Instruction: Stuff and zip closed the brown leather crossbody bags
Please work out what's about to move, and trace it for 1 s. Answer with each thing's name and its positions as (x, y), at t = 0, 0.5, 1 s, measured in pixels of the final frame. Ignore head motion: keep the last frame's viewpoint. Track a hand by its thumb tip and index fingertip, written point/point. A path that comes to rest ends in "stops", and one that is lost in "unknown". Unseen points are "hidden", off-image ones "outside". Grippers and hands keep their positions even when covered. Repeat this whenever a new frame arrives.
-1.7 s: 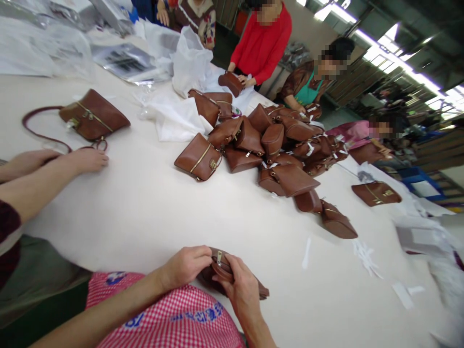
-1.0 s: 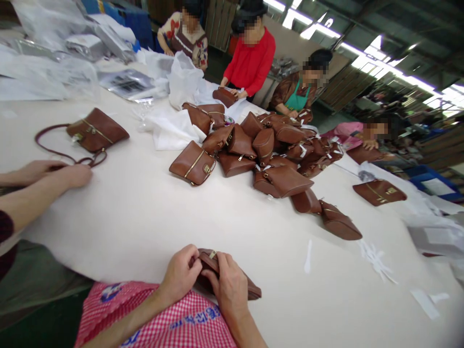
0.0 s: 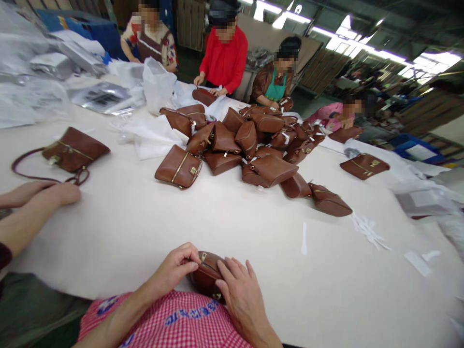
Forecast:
left hand: (197, 266)/(197, 270) (201, 260)/(207, 257) (200, 260)/(194, 268)
right hand: (222, 280)/(216, 263) (212, 272)/(204, 255) (205, 276)/(205, 256)

